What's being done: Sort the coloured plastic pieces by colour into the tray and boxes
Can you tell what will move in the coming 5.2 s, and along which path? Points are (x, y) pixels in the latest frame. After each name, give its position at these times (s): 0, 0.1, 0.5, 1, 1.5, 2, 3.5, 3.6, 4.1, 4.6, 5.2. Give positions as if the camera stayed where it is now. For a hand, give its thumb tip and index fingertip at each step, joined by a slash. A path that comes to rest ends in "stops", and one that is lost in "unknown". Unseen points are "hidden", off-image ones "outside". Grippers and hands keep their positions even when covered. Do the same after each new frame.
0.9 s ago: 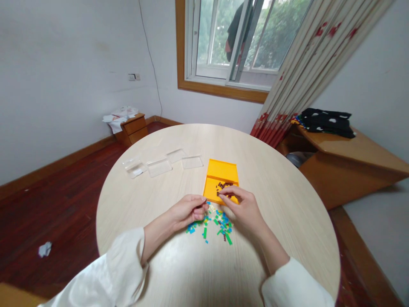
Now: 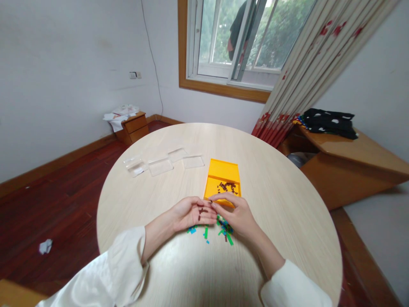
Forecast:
yellow hinged plastic tray: (223, 180) (223, 180) (223, 180) (223, 180) (223, 180) (223, 180) (204, 187) (209, 183) (233, 177) stops
handful of brown plastic pieces: (201, 213) (201, 213) (199, 211) (197, 208) (202, 212) (199, 201) hidden hidden hidden hidden hidden
small brown plastic piece: (226, 239) (226, 239) (226, 239) (222, 238) (216, 202) hidden hidden hidden hidden hidden hidden
left hand: (206, 207)/(211, 208) (205, 207)/(210, 207) (203, 203)/(197, 202) (202, 203)/(201, 200) (205, 200)/(215, 207) (195, 186)/(209, 193) (176, 180)/(186, 170) (174, 179)/(182, 173) (192, 184)/(191, 186) (199, 190)/(198, 191) (209, 236)/(215, 224)
right hand: (214, 204)/(209, 203) (213, 205)/(208, 204) (226, 233)/(224, 238) (225, 235)/(223, 242) (218, 203)/(214, 205) (238, 189)/(234, 186) (226, 201)/(218, 191) (230, 198)/(223, 190) (250, 192)/(245, 190) (244, 191)/(246, 183) (225, 227)/(220, 227)

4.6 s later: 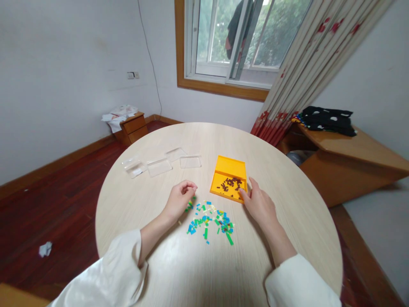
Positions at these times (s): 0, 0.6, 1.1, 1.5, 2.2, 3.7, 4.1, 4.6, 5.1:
few brown plastic pieces: hidden hidden hidden hidden hidden hidden hidden (201, 209) (192, 191)
left hand: (198, 190)/(197, 191) (209, 236)/(214, 224) (220, 234)/(220, 231) (220, 234)/(222, 232) (213, 215)/(214, 218) (201, 195)/(196, 197) (185, 185)/(179, 186) (201, 192)/(213, 206) (187, 179)/(200, 183)
right hand: (243, 190)/(245, 182) (225, 227)/(219, 227) (226, 203)/(225, 205) (230, 197)/(227, 197) (225, 225)/(223, 232) (233, 227)/(227, 229) (232, 225)/(228, 230) (218, 201)/(214, 203) (217, 194)/(208, 192)

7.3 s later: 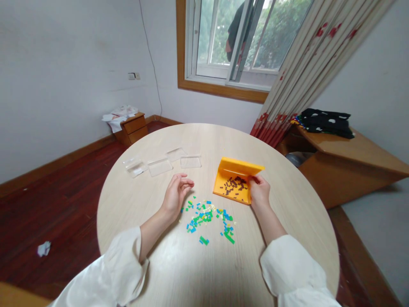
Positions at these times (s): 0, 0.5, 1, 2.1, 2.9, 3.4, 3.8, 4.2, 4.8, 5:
yellow hinged plastic tray: (235, 181) (241, 184) (234, 176) (276, 178) (282, 182) stops
clear plastic box with white label: (135, 166) (135, 166) (135, 166) (135, 166) (135, 166) (133, 164) (123, 166) (184, 173) (204, 179) (204, 179)
left hand: (183, 176)/(185, 177) (182, 176)/(184, 178) (182, 177)/(184, 177) (178, 175)/(174, 183) (207, 205)/(211, 200) (155, 170)/(158, 168) (134, 173)/(134, 173) (186, 178)/(191, 178) (204, 188)/(207, 191) (205, 189)/(208, 192)
right hand: (247, 177)/(247, 173) (257, 179)/(254, 175) (261, 177)/(258, 175) (270, 182)/(277, 179) (220, 190)/(214, 183) (218, 193)/(212, 187) (218, 194)/(212, 188) (221, 192)/(214, 186) (217, 190)/(208, 179) (211, 188)/(207, 173)

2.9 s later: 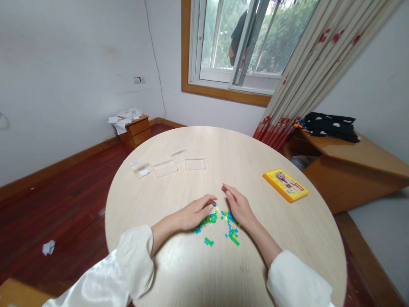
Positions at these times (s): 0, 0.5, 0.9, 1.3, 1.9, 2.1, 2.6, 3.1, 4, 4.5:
clear plastic box with white label: (141, 168) (141, 165) (131, 167) (191, 175) (210, 180) stops
left hand: (214, 206)/(217, 201) (162, 171)/(165, 169) (141, 173)/(141, 174) (192, 179)/(197, 179) (210, 190)/(212, 192) (211, 191)/(214, 193) (211, 192)/(210, 191) (209, 190)/(210, 183) (201, 187)/(203, 189) (202, 178)/(199, 174)
right hand: (226, 192)/(219, 185) (223, 194)/(217, 188) (223, 195)/(217, 190) (226, 193)/(220, 188) (223, 192)/(213, 181) (216, 189)/(212, 174) (212, 191)/(210, 180) (223, 182)/(219, 174) (219, 196)/(215, 187) (219, 192)/(218, 194)

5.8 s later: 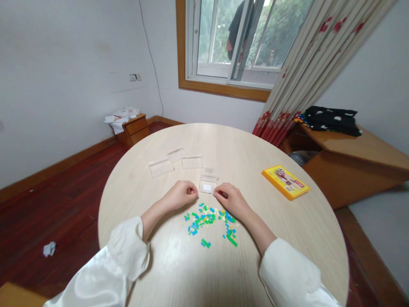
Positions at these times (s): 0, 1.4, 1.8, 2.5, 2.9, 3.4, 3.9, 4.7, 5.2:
small yellow plastic piece: hidden (222, 212) (222, 188) hidden hidden hidden hidden hidden hidden
left hand: (195, 195)/(196, 198) (198, 190)/(201, 191) (203, 198)/(204, 201) (208, 208)/(208, 209) (207, 210)/(211, 214) (212, 218)/(210, 217) (213, 217)/(213, 214) (211, 212)/(211, 215) (195, 178)/(197, 180)
right hand: (215, 193)/(214, 195) (223, 213)/(223, 215) (221, 189)/(222, 191) (222, 181)/(217, 173) stops

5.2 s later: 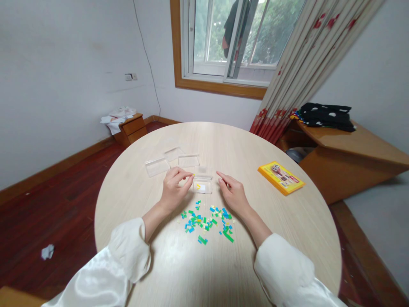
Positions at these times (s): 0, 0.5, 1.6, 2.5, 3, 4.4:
left hand: (191, 175)/(192, 177) (193, 176)/(195, 180) (191, 176)/(196, 177) (192, 176)/(196, 177) (196, 180)/(196, 184) (198, 222)/(204, 223)
right hand: (219, 180)/(214, 172) (219, 180)/(214, 172) (215, 204)/(216, 206) (218, 203)/(217, 208) (216, 178)/(214, 181) (216, 179)/(213, 181)

